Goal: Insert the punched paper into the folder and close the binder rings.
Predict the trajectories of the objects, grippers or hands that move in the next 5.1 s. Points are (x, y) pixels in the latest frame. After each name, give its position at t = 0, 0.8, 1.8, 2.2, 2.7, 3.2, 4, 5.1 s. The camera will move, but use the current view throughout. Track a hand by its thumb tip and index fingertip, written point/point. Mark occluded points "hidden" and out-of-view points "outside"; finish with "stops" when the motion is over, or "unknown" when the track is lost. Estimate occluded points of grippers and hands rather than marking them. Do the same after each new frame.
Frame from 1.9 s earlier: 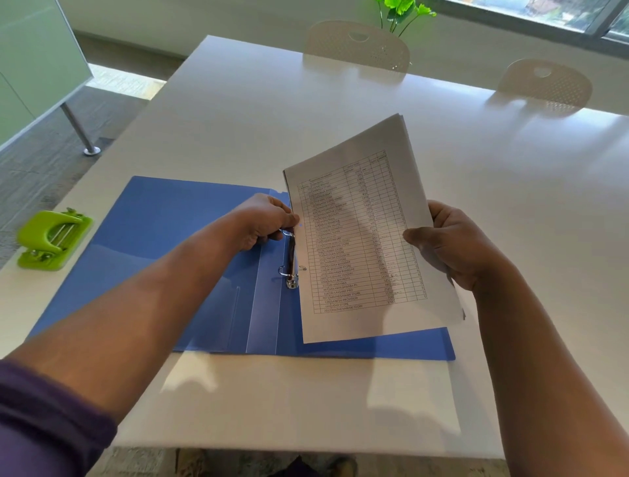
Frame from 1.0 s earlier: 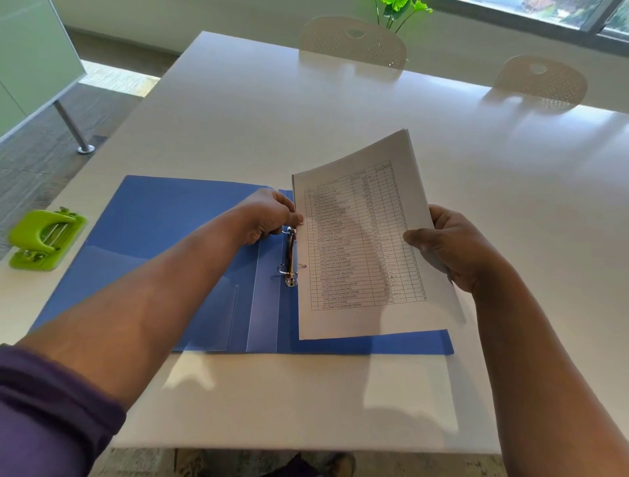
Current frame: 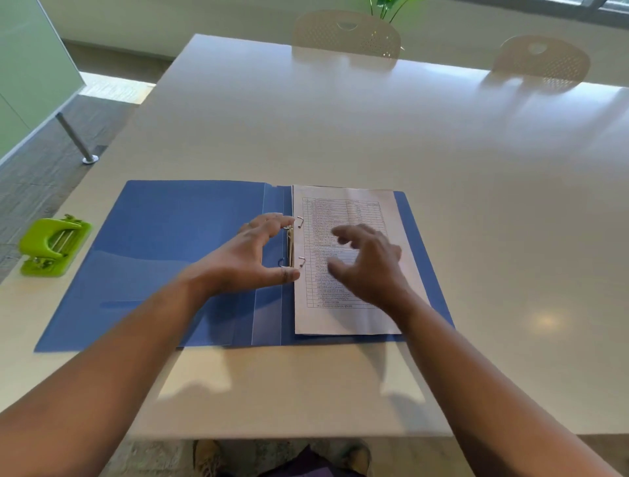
stack of punched printed papers: (354, 258) (354, 258) (354, 258) (354, 258) (383, 203) (382, 206) (403, 198) (353, 211)
blue ring binder: (267, 263) (286, 244) (294, 230) (296, 230) (302, 233) (303, 236) (291, 240) (291, 240)
left hand: (298, 275)/(293, 218) (302, 253)/(296, 250) (306, 233)/(308, 230) (325, 240)/(321, 209) (341, 233)/(326, 209) (343, 235)/(325, 208) (342, 234)/(325, 209) (197, 160)/(240, 170)
right hand: (327, 260)/(330, 233) (320, 239)/(324, 251) (323, 233)/(327, 244) (331, 236)/(329, 231) (401, 238)/(442, 227) (402, 239)/(433, 235) (375, 217)/(437, 176) (344, 201)/(336, 198)

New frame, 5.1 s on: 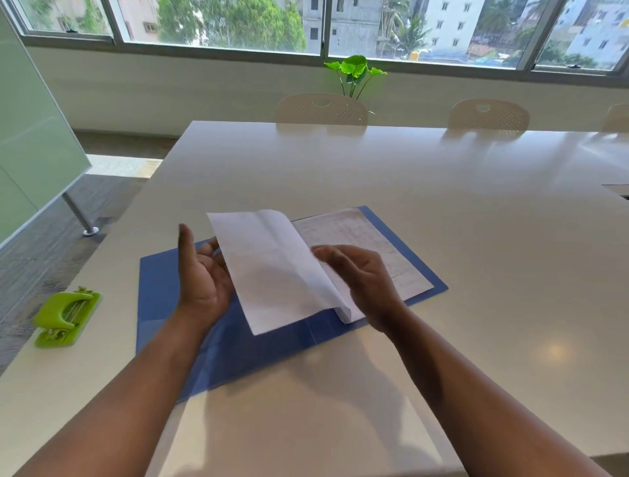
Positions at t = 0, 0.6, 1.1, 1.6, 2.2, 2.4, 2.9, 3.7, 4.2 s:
stack of punched printed papers: (316, 268) (318, 273) (305, 276) (306, 276) (296, 279) (296, 280) (296, 276) (298, 281) (300, 279)
left hand: (199, 229)/(235, 234) (230, 274)/(218, 261) (206, 275)/(180, 256) (205, 277)/(209, 267) (225, 239)/(233, 260) (221, 244)/(230, 262) (220, 263)/(212, 269) (201, 258)/(204, 262) (210, 272)/(208, 280)
right hand: (326, 254)/(320, 251) (387, 286)/(420, 280) (383, 273)/(401, 249) (388, 226)/(384, 233) (285, 263)/(303, 267) (296, 253)/(309, 267) (372, 214)/(371, 233) (301, 238)/(302, 254) (296, 270)/(296, 273)

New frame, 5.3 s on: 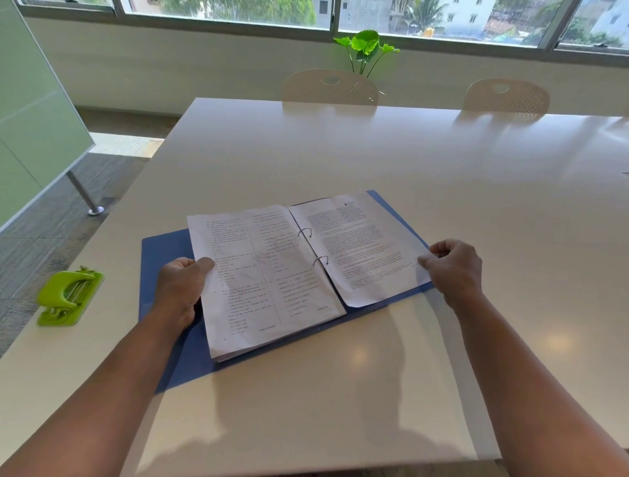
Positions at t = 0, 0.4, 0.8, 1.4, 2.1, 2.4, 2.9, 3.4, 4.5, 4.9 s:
stack of punched printed papers: (313, 268) (313, 265) (301, 270) (306, 266) (307, 268) (310, 269) (309, 268) (299, 268) (255, 279) (259, 279)
left hand: (212, 262)/(205, 269) (208, 263)/(200, 265) (210, 266)/(217, 269) (193, 233)/(212, 266) (216, 258)/(210, 274) (216, 259)/(210, 274) (215, 258)/(210, 274) (213, 263)/(205, 269) (217, 271)/(211, 271) (218, 263)/(206, 259)
right hand: (420, 257)/(427, 255) (425, 213)/(422, 210) (343, 218)/(336, 208) (259, 292)/(246, 286) (379, 244)/(382, 248) (402, 273)/(431, 266) (412, 266)/(423, 265) (399, 202)/(394, 211) (271, 274)/(281, 259) (314, 273)/(311, 255)

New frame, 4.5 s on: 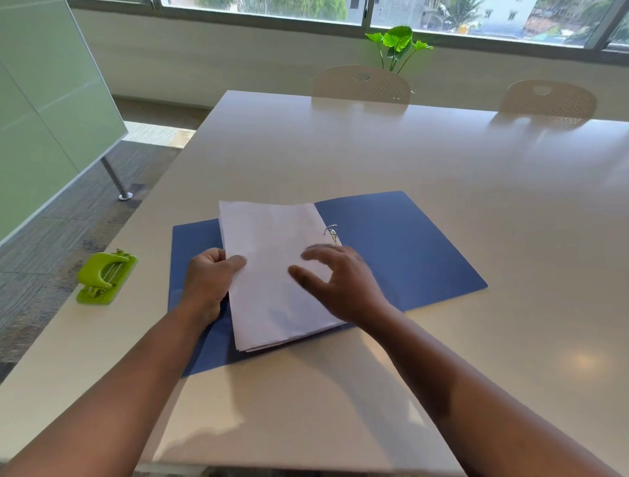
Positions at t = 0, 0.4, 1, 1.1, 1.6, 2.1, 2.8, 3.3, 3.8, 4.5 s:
stack of punched printed papers: (280, 273) (285, 274) (298, 227) (328, 220) (381, 252) (382, 263) stops
left hand: (245, 262)/(238, 262) (246, 255)/(234, 250) (290, 201)/(297, 189) (316, 201)/(325, 188) (396, 233)/(392, 216) (350, 245)/(339, 228) (354, 282)/(329, 239) (343, 291)/(331, 244) (346, 290)/(333, 242) (347, 288)/(333, 245)
right hand: (299, 269)/(308, 255) (340, 271)/(338, 253) (345, 239)/(345, 235) (370, 222)/(363, 220) (429, 215)/(405, 230) (427, 263)/(423, 254) (435, 248)/(429, 258) (441, 250)/(430, 254) (432, 259)/(431, 256) (438, 259)/(436, 260)

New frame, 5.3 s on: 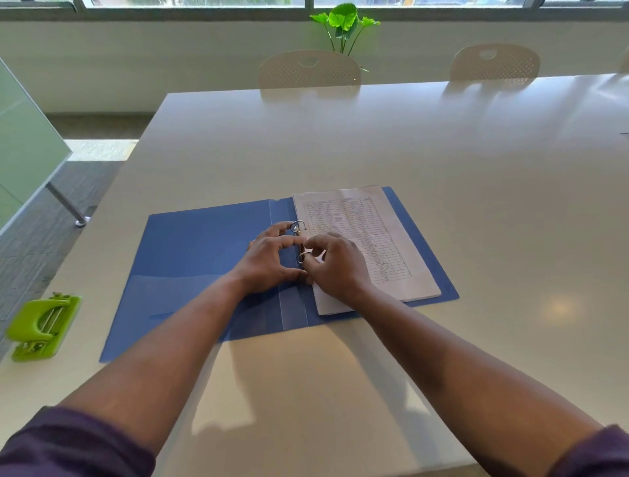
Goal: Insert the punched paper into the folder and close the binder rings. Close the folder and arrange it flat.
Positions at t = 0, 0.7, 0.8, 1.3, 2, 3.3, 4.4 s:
blue ring binder: (287, 263) (286, 259) (286, 258) (288, 258) (288, 258) (313, 222) (360, 249)
left hand: (314, 277)/(309, 239) (279, 252)/(264, 221) (257, 246)/(237, 225) (200, 245)/(160, 244) (155, 244)/(137, 247) (304, 161)/(310, 161) (321, 239)/(298, 235)
right hand: (306, 254)/(301, 245) (306, 253)/(309, 257) (306, 253)/(308, 257) (308, 253)/(311, 259) (308, 254)/(311, 261) (375, 161)/(351, 176) (393, 259)/(417, 245)

